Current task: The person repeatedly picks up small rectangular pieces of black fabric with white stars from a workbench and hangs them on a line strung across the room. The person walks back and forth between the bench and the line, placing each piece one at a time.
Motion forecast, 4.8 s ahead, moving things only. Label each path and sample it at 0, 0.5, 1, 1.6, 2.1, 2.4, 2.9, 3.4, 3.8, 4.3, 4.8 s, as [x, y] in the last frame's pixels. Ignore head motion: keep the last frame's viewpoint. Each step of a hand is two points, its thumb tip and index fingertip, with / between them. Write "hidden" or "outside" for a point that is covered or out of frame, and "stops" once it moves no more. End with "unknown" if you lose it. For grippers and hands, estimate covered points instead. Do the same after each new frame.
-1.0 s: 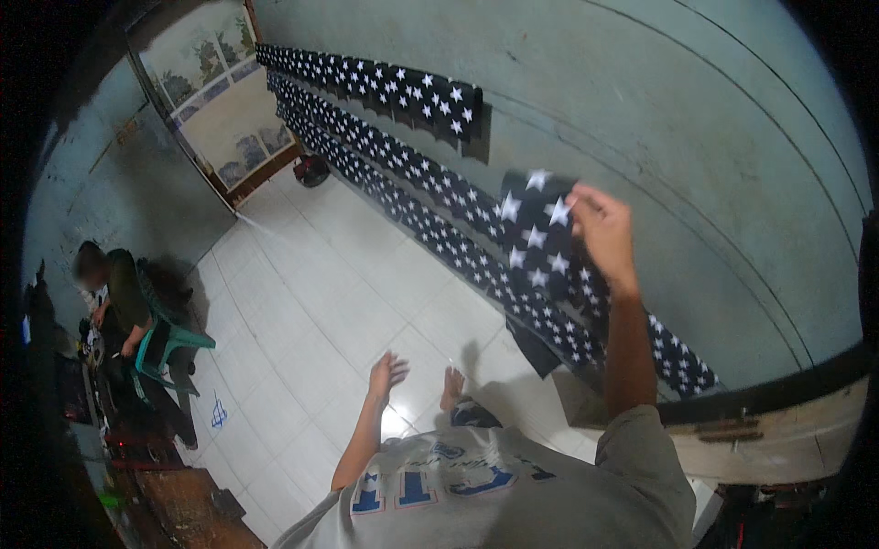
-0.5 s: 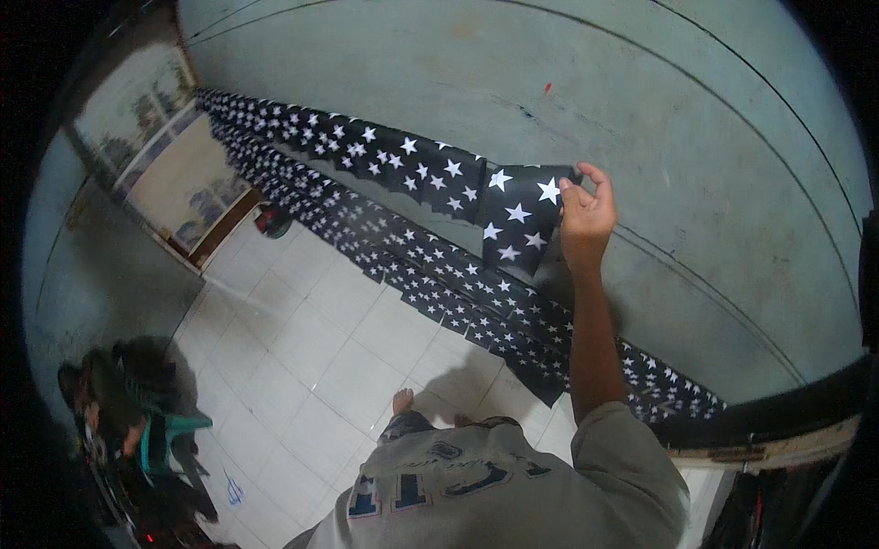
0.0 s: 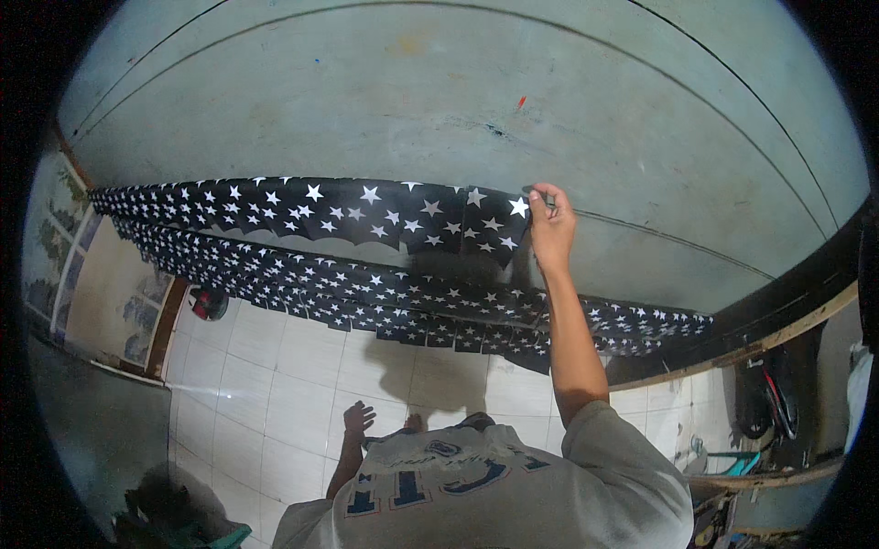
plain black fabric piece: hidden hidden hidden hidden hidden hidden outside outside outside outside [712, 535]
plain black fabric piece: hidden hidden hidden hidden outside outside outside outside outside outside [732, 548]
left hand: [357, 405]/[363, 403] [361, 435]/[367, 438] [398, 377]/[399, 382] [565, 436]/[558, 439] [609, 467]/[600, 467] [650, 474]/[643, 474] [633, 471]/[626, 467] [668, 502]/[662, 500] outside outside [716, 536]/[709, 538]
right hand: [532, 200]/[538, 189] [533, 223]/[548, 192] [548, 381]/[551, 368] outside outside outside outside outside outside outside outside

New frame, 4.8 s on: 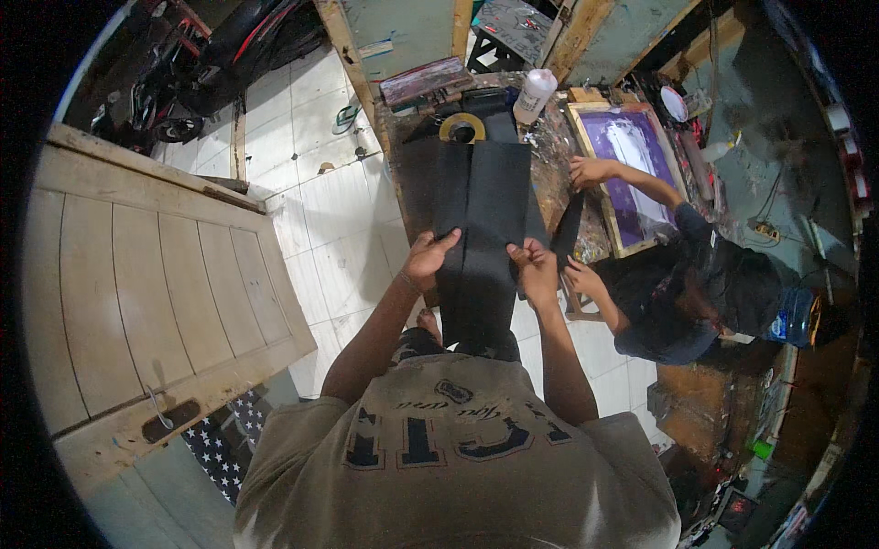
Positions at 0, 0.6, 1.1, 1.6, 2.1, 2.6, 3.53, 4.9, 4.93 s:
plain black fabric piece: [453, 240] [380, 240] [399, 238] [410, 260] [386, 243] [357, 254] [456, 271] [471, 269] [470, 267]
plain black fabric piece: [494, 236] [557, 239] [418, 251] [431, 255] [470, 243] [556, 253] [521, 236] [505, 265] [504, 262]
left hand: [457, 229]/[461, 232] [372, 228]/[384, 228] [413, 246]/[422, 243] [404, 245]/[416, 249] [361, 235]/[368, 231] [335, 246]/[342, 242] [436, 274]/[441, 271] [467, 263]/[465, 262] [464, 260]/[463, 260]
right hand: [514, 248]/[521, 256] [577, 238]/[574, 242] [455, 243]/[460, 246] [463, 253]/[464, 248] [510, 233]/[511, 233] [602, 231]/[600, 225] [552, 241]/[548, 229] [514, 263]/[517, 261] [516, 262]/[519, 261]

